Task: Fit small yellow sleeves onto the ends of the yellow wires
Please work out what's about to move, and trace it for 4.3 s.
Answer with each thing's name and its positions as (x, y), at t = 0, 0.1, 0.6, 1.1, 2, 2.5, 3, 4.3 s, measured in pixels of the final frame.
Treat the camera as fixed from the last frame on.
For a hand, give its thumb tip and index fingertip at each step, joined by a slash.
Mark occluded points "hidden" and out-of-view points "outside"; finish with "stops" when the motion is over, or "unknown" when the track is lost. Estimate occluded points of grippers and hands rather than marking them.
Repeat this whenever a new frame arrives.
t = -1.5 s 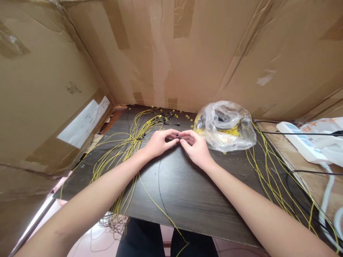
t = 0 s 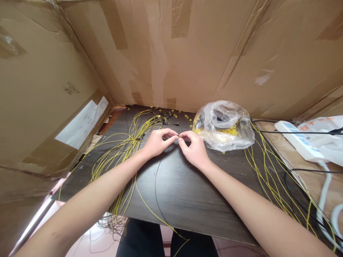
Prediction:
right hand: (180, 138)/(178, 139) (180, 138)/(178, 140) (179, 138)/(178, 139) (181, 136)/(180, 139) (182, 133)/(183, 144) (182, 135)/(182, 142) (181, 134)/(182, 143) (183, 137)/(184, 145)

